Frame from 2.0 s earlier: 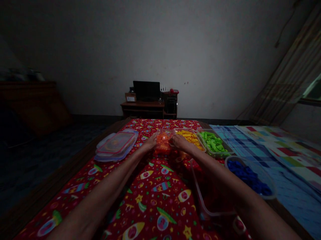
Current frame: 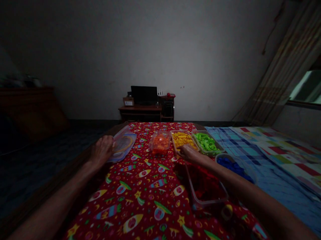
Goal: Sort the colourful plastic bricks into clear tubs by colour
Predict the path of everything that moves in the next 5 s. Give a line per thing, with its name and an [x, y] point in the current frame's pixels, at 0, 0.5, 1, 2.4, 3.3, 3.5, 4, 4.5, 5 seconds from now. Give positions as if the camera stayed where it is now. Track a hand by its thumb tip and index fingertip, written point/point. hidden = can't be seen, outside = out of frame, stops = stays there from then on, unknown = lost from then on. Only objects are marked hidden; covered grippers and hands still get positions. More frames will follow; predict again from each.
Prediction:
pink-rimmed rectangular lid: [116, 139] [119, 134] [134, 126] [203, 174] [192, 179] [193, 183] [195, 181] stops
clear tub of red bricks: [206, 185] [206, 185] [206, 185] [202, 186] [192, 188] [193, 192] [195, 190] stops
left hand: [115, 143]/[113, 144] [110, 139]/[107, 140] [121, 132]/[118, 133] [192, 185]/[191, 195] [184, 185]/[182, 182] [185, 188]/[182, 181] [188, 185]/[189, 181] [178, 178]/[180, 185] [140, 153]/[141, 150]
right hand: [177, 152]/[179, 155] [162, 145]/[162, 145] [167, 143]/[170, 147] [222, 178]/[216, 176] [213, 182]/[206, 172] [214, 186]/[208, 176] [217, 184]/[208, 175] [223, 188]/[216, 178] [187, 184]/[183, 165]

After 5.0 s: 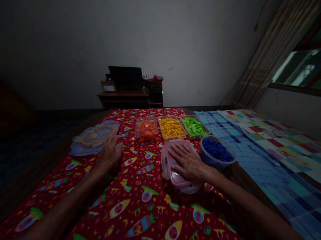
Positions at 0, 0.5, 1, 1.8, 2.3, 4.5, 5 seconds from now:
round yellow-rimmed lid: [96, 136] [96, 136] [92, 137] [209, 138] [218, 147] hidden hidden
blue-rimmed rectangular lid: [95, 139] [95, 139] [95, 139] [95, 139] [95, 139] [150, 104] [172, 120]
left hand: [122, 143]/[124, 139] [108, 148]/[109, 142] [95, 140]/[99, 136] [191, 133]/[189, 133] [203, 141]/[199, 146] [133, 110]/[134, 106] [171, 126]/[173, 129]
right hand: [172, 169]/[168, 151] [174, 168]/[170, 153] [183, 158]/[175, 150] [231, 133]/[226, 130] [235, 144]/[229, 145] [166, 114]/[164, 118] [185, 120]/[183, 120]

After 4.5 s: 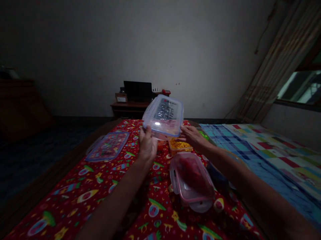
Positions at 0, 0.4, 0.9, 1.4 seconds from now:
blue-rimmed rectangular lid: [164, 117] [180, 132] [179, 135] [177, 137]
left hand: [149, 122]/[150, 118] [180, 137]/[182, 140] [180, 139]/[178, 150] [173, 144]/[173, 153]
right hand: [178, 127]/[175, 130] [193, 132]/[192, 132] unknown

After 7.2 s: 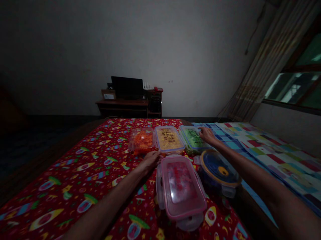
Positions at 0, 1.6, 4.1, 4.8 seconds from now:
left hand: [164, 150]/[163, 156] [161, 148]/[159, 155] [133, 142]/[136, 142] [134, 142]/[135, 147]

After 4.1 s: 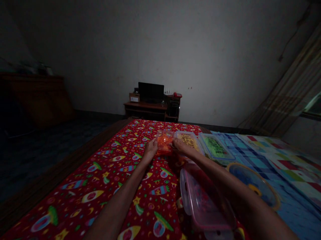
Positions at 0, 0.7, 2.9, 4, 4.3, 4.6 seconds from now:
left hand: [158, 142]/[160, 142] [159, 142]/[160, 147] [144, 131]/[148, 130] [156, 193]/[161, 191] [172, 223]/[174, 202] [196, 226]/[195, 199]
right hand: [170, 146]/[173, 149] [170, 147]/[169, 142] [181, 143]/[177, 142] [167, 239]/[158, 223] outside [268, 237]/[256, 224]

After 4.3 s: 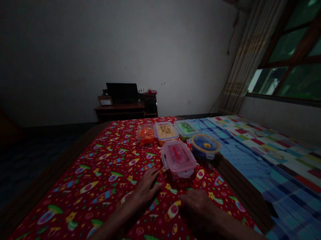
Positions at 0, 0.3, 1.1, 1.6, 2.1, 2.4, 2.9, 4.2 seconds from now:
left hand: [159, 183]/[160, 172] [175, 180]/[173, 164] [173, 172]/[173, 162] [161, 178]/[161, 167] [143, 176]/[147, 168] [143, 176]/[146, 167] [142, 177]/[146, 168] [141, 179]/[146, 168]
right hand: [185, 205]/[180, 202] [216, 169]/[211, 166] [209, 164]/[206, 162] [204, 175]/[199, 176] [149, 197]/[153, 196] [150, 197]/[153, 197] [150, 199]/[153, 199] [150, 200]/[154, 200]

